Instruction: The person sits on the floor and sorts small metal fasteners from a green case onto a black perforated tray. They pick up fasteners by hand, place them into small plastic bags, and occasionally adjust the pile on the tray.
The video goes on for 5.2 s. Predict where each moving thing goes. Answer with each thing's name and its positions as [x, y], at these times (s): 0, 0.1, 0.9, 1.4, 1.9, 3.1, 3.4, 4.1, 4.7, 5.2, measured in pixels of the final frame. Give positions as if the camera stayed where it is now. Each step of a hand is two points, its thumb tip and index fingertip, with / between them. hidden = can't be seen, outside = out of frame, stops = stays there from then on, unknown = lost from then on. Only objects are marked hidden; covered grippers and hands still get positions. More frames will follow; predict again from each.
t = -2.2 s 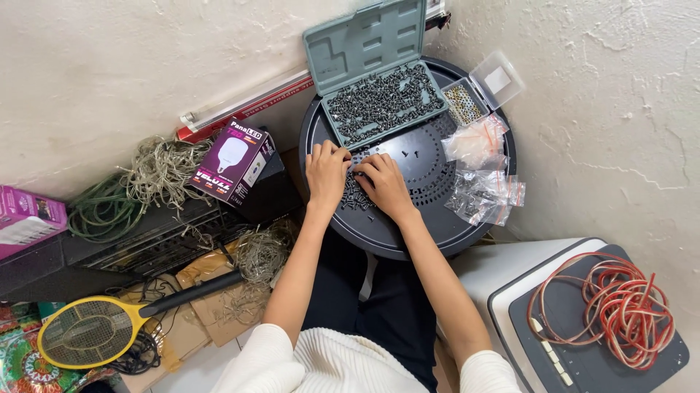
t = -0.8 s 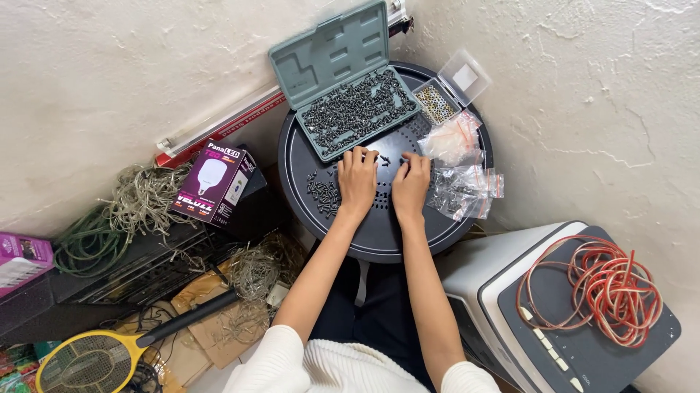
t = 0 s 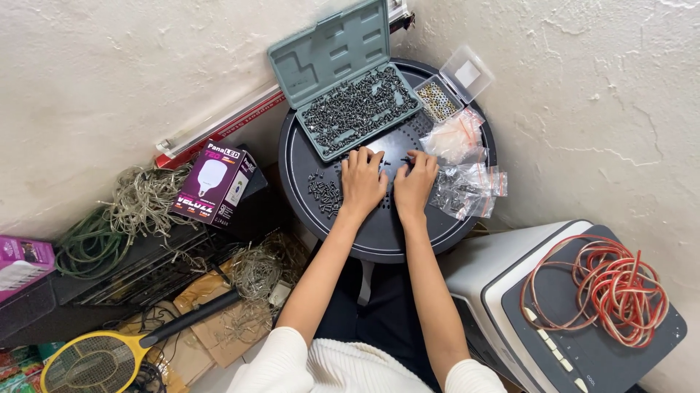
small black screw: hidden hidden hidden hidden hidden hidden hidden hidden [339, 174] [388, 155]
left hand: [380, 171]/[381, 156] [378, 168]/[382, 156] [381, 166]/[378, 160] [382, 167]/[380, 161] [382, 167]/[383, 161] [330, 172]/[332, 165] [326, 179]/[324, 177] [333, 189]/[330, 188] [338, 179]/[339, 171] [390, 164]/[393, 150]
right hand: [405, 167]/[407, 156] [403, 168]/[404, 158] [396, 170]/[392, 161] [385, 173]/[387, 164] [396, 165]/[392, 163] [355, 181]/[353, 176] [336, 196]/[333, 191] [341, 189]/[340, 190] [348, 180]/[345, 180] [396, 165]/[394, 162]

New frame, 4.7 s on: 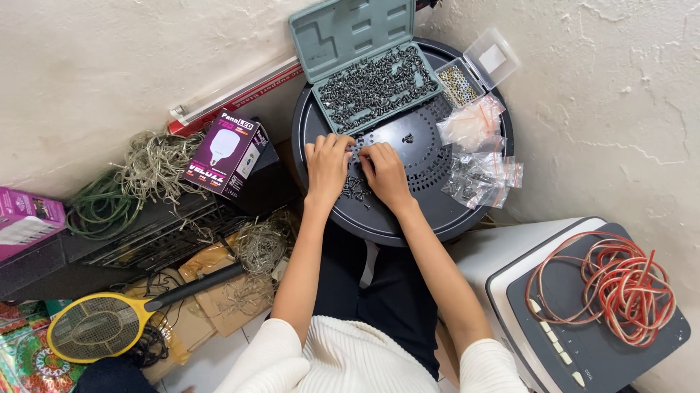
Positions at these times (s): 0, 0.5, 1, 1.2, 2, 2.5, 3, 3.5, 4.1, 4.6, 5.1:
small black screw: [352, 150] [403, 134] [401, 138] [398, 140] hidden hidden hidden hidden hidden hidden hidden
left hand: [350, 155]/[353, 146] [404, 143]/[409, 129] [399, 148]/[400, 136] [396, 151]/[396, 140] [344, 151]/[342, 145] [340, 157]/[342, 154] [343, 157]/[339, 157] [390, 148]/[387, 148] [391, 150]/[390, 145] [327, 151]/[328, 143] [324, 157]/[321, 157]
right hand: [361, 155]/[359, 155] [410, 144]/[409, 141] [416, 147]/[414, 145] [421, 147]/[416, 143] [386, 149]/[380, 148] [352, 162]/[346, 164] [349, 165]/[350, 167] [410, 143]/[412, 143] [420, 142]/[420, 140] [366, 161]/[361, 160] [361, 177]/[359, 177]

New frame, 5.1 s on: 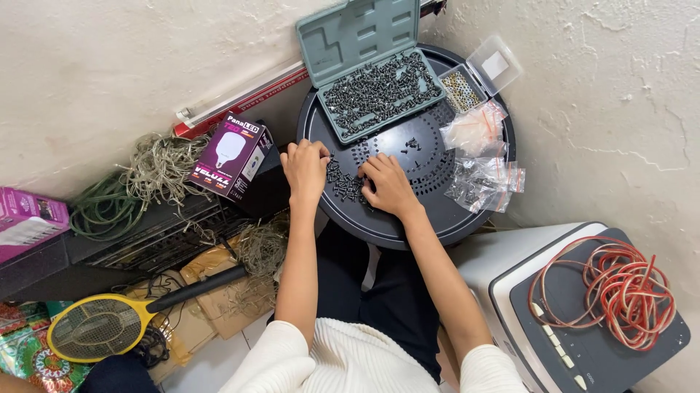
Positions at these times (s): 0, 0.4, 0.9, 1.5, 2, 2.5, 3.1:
small black screw: [329, 157] [335, 150] [347, 148] [352, 152] [366, 155] [379, 156] [387, 153]
few small black screws: [362, 179] [364, 173] [367, 167] [365, 164] [378, 155] [405, 141] [420, 143]
left hand: [329, 159]/[325, 158] [340, 152]/[336, 152] [350, 151]/[348, 150] [355, 155]/[353, 155] [366, 159]/[364, 158] [382, 159]/[380, 157] [386, 174]/[387, 149]
right hand: [366, 179]/[364, 179] [366, 173]/[366, 174] [367, 169]/[367, 165] [365, 168]/[367, 164] [378, 156]/[380, 159] [403, 143]/[403, 144] [424, 164]/[422, 143]

